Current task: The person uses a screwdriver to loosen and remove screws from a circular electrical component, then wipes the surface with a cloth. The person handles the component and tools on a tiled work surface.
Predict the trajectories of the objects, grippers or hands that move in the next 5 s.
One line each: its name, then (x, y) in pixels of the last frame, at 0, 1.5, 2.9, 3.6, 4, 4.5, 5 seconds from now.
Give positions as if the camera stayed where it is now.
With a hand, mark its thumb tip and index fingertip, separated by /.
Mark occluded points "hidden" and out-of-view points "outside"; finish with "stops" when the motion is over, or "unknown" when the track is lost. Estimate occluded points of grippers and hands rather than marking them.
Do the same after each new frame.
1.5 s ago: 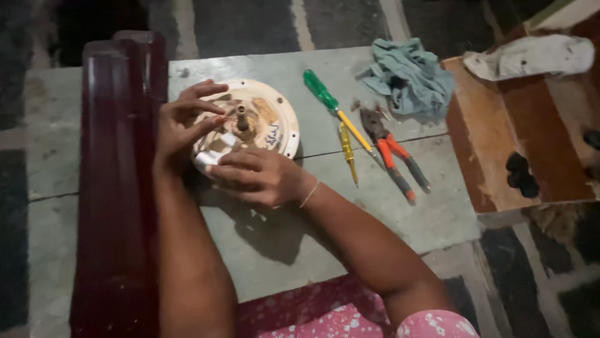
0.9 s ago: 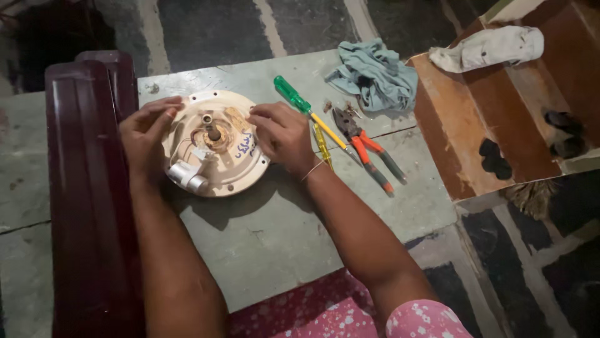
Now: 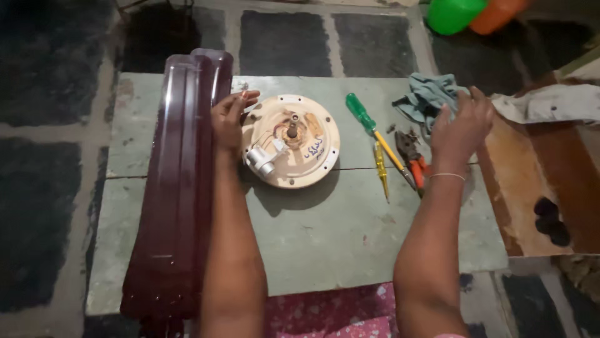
blue-green cloth rag: (430, 99) (477, 207) (301, 221) (309, 204) (312, 195) (311, 196) (304, 180)
left hand: (242, 96)/(253, 93) (256, 106)/(261, 97) (258, 110)/(261, 96) (259, 109)/(262, 95) stops
right hand: (443, 110)/(456, 95) (554, 206)/(565, 200) (272, 179)/(279, 151) (315, 154)/(310, 136) (309, 155)/(298, 125) (308, 153)/(306, 129) (320, 161)/(325, 145)

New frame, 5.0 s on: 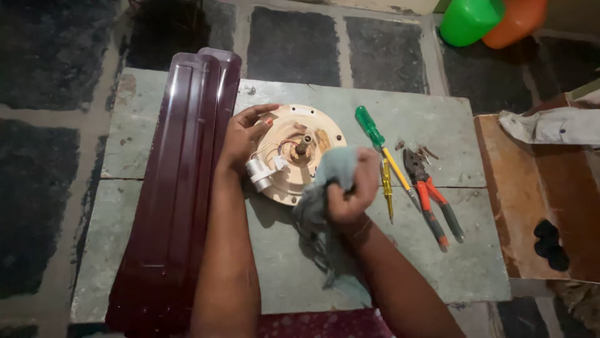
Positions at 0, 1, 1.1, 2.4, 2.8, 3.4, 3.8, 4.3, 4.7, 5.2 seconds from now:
blue-green cloth rag: (325, 211) (312, 213) (316, 210) (323, 200) (325, 200) (312, 217) (314, 218) (313, 224) (308, 228) (301, 238)
left hand: (272, 122)/(277, 106) (274, 121)/(279, 107) (273, 121)/(279, 107) (224, 107)/(251, 108) (217, 104)/(249, 102) (267, 124)/(271, 106) (270, 123)/(276, 107) stops
right hand: (334, 180)/(340, 164) (303, 167)/(303, 141) (321, 154)/(315, 135) (337, 154)/(343, 140) (348, 156)/(358, 135) (314, 175)/(309, 136) (318, 180)/(302, 141) (315, 174)/(308, 146) (313, 174)/(317, 160) (308, 184)/(315, 181)

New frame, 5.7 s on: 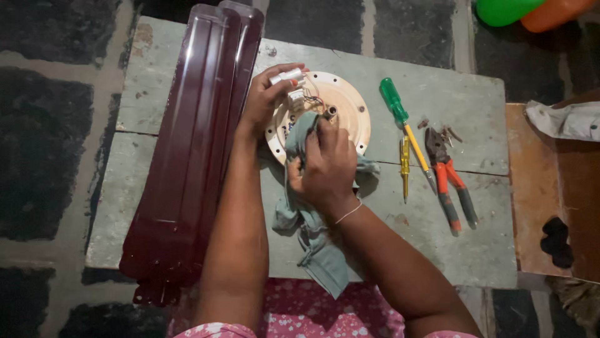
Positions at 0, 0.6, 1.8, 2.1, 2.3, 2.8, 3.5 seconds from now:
blue-green cloth rag: (307, 211) (306, 213) (334, 193) (332, 193) (328, 197) (317, 214) (344, 172)
left hand: (294, 82)/(302, 65) (292, 83)/(301, 66) (304, 82)/(311, 66) (302, 83)/(307, 65) (297, 82)/(305, 67) (242, 54)/(281, 56) (261, 58)/(290, 60)
right hand: (297, 160)/(309, 131) (303, 157)/(308, 130) (339, 140)/(334, 110) (343, 133)/(344, 108) (340, 136)/(349, 124) (292, 179)/(293, 158) (360, 109)/(378, 95)

